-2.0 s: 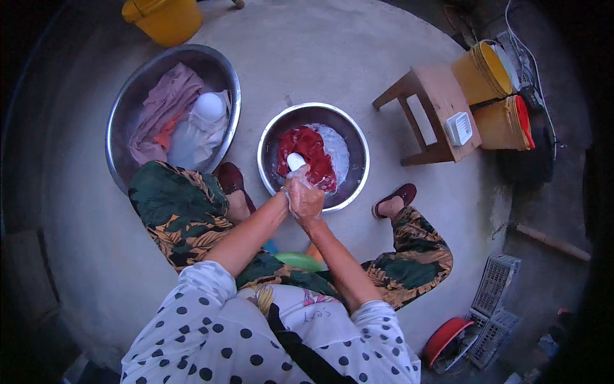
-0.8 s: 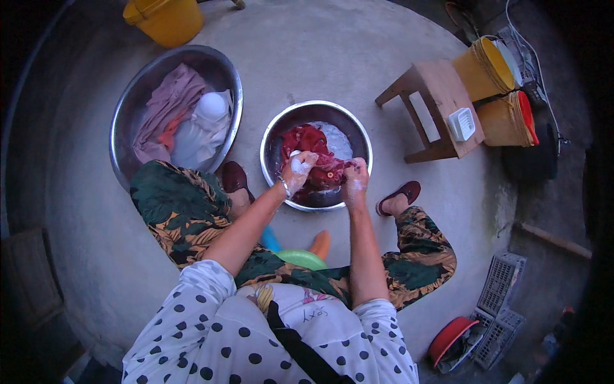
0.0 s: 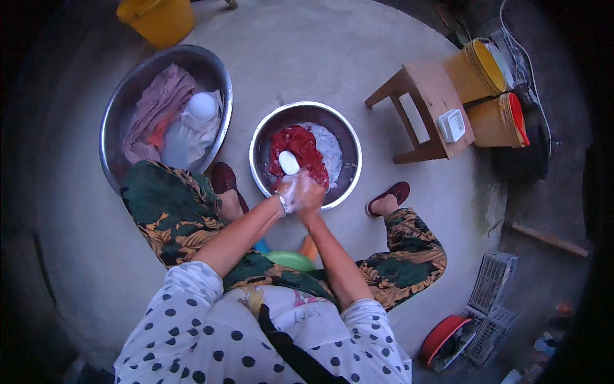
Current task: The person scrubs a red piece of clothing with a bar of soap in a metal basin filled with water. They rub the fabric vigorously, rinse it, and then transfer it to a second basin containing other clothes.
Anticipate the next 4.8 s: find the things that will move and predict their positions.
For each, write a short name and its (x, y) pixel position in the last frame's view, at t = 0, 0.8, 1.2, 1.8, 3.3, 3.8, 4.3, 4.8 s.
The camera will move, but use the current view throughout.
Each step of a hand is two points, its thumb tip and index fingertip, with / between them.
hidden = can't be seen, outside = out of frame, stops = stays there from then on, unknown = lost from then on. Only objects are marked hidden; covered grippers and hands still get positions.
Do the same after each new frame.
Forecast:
left hand: (300, 172)/(304, 179) (302, 177)/(307, 167) (313, 178)/(316, 173) (317, 176)/(318, 184) (297, 186)/(306, 175) (309, 175)/(316, 181) (299, 167)/(303, 169) (298, 159)/(306, 169)
right hand: (298, 180)/(302, 183) (308, 178)/(307, 177) (334, 168)/(325, 170) (314, 175)/(317, 172) (332, 167)/(329, 166) (321, 166)/(315, 180) (310, 173)/(308, 173) (321, 166)/(321, 167)

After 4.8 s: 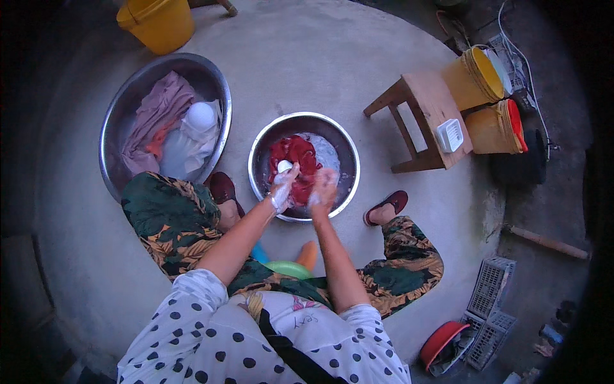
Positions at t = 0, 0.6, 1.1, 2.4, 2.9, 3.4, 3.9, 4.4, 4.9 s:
left hand: (298, 165)/(306, 175) (305, 176)/(312, 182) (291, 188)/(300, 180) (293, 191)/(295, 183) (297, 179)/(304, 186) (300, 173)/(306, 173) (290, 164)/(293, 158) (273, 158)/(282, 155) (303, 190)/(305, 196)
right hand: (321, 171)/(322, 173) (316, 173)/(312, 183) (330, 175)/(327, 177) (322, 175)/(321, 180) (309, 173)/(309, 180) (314, 171)/(313, 172) (297, 188)/(306, 173) (290, 183)/(293, 180) (312, 177)/(311, 184)

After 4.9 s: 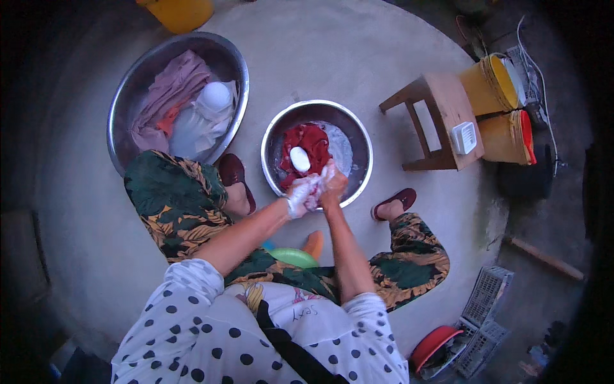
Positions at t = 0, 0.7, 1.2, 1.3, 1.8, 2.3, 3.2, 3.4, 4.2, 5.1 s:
left hand: (314, 177)/(316, 184) (300, 152)/(307, 168) (316, 155)/(324, 156) (319, 162)/(327, 165) (308, 167)/(304, 161) (302, 147)/(305, 155) (303, 171)/(311, 174) (313, 171)/(320, 175) (310, 172)/(315, 175) (297, 175)/(301, 181)
right hand: (323, 166)/(322, 172) (300, 176)/(304, 179) (334, 158)/(331, 174) (338, 158)/(335, 172) (327, 177)/(335, 175) (310, 173)/(314, 172) (306, 171)/(307, 173) (320, 169)/(321, 167) (322, 165)/(320, 173) (308, 162)/(310, 156)

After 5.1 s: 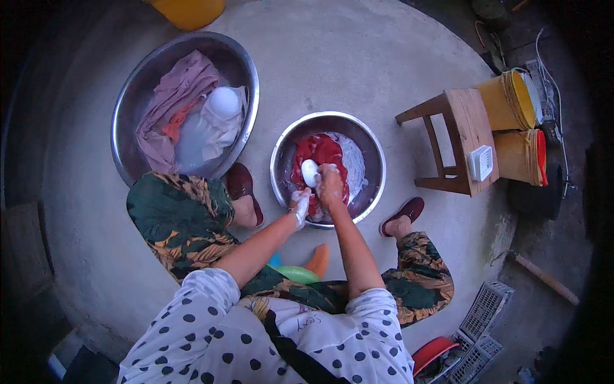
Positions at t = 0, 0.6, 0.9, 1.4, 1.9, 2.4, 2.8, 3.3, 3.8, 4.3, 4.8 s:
red garment: (320, 158) (315, 171) (322, 174) (320, 173) (336, 168) stops
white bar of soap: (310, 173) (331, 166) (369, 162) (497, 168) (490, 164) (504, 170) (504, 148) (468, 191) (407, 207) (398, 206) (403, 203)
white plastic soap dish: (481, 162) (481, 162) (481, 162) (481, 162) (481, 162) (481, 162) (483, 165) (423, 201) (400, 199) stops
left hand: (307, 188)/(311, 193) (314, 210)/(313, 202) (310, 202)/(309, 196) (310, 206)/(309, 200) (337, 188)/(338, 175) (460, 153)/(457, 148) (473, 165)/(460, 156) (411, 200)/(404, 188) (393, 201)/(387, 195) (386, 229)/(387, 217) (324, 196)/(323, 181)
right hand: (319, 176)/(322, 170) (323, 177)/(324, 159) (356, 168)/(360, 156) (486, 165)/(496, 165) (482, 168)/(488, 171) (494, 168)/(502, 168) (495, 147)/(501, 145) (457, 187)/(466, 184) (403, 218)/(413, 212) (397, 216)/(405, 213) (387, 193)/(394, 189)

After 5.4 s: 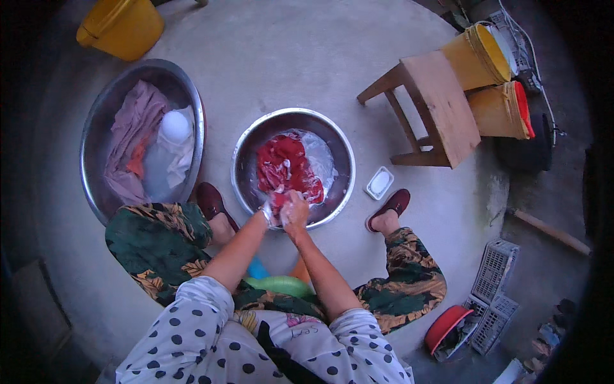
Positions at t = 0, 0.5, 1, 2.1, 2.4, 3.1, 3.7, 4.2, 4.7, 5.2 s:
red garment: (286, 173) (250, 179) (257, 185) (280, 166) (291, 158) (295, 161) (285, 169) (293, 158) (292, 175) (292, 159)
left hand: (283, 186)/(297, 196) (271, 175)/(286, 178) (294, 174)/(306, 181) (266, 145)/(261, 156) (281, 183)/(277, 173) (284, 150)/(281, 150) (276, 194)/(274, 183) (290, 148)/(280, 140) (286, 184)/(287, 173) (286, 140)/(277, 140)
right hand: (286, 202)/(287, 194) (265, 183)/(274, 172) (266, 190)/(281, 194) (285, 151)/(289, 150) (288, 181)/(293, 180) (301, 148)/(305, 149) (293, 188)/(294, 179) (306, 154)/(307, 154) (299, 188)/(301, 171) (313, 154)/(315, 157)

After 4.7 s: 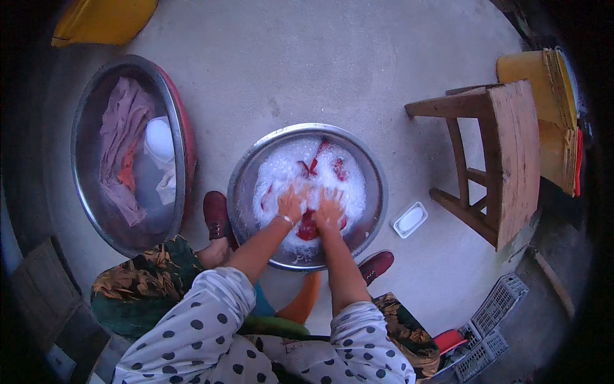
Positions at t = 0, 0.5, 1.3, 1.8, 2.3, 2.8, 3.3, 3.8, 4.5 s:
red garment: (309, 200) (312, 192) (312, 186) (304, 207) (313, 191) (305, 209) (317, 197) (279, 202) (307, 205)
left hand: (303, 200)/(305, 187) (307, 160)/(296, 155) (316, 144)/(309, 151) (302, 207)/(301, 190) (314, 164)/(310, 152) (297, 213)/(296, 194) (307, 169)/(306, 165) (275, 171)/(288, 175) (296, 187)/(282, 170)
right hand: (317, 208)/(323, 187) (339, 182)/(340, 184) (335, 158)/(332, 166) (312, 204)/(321, 188) (341, 165)/(345, 156) (314, 209)/(319, 194) (350, 173)/(339, 180) (262, 227)/(272, 220) (338, 173)/(361, 166)

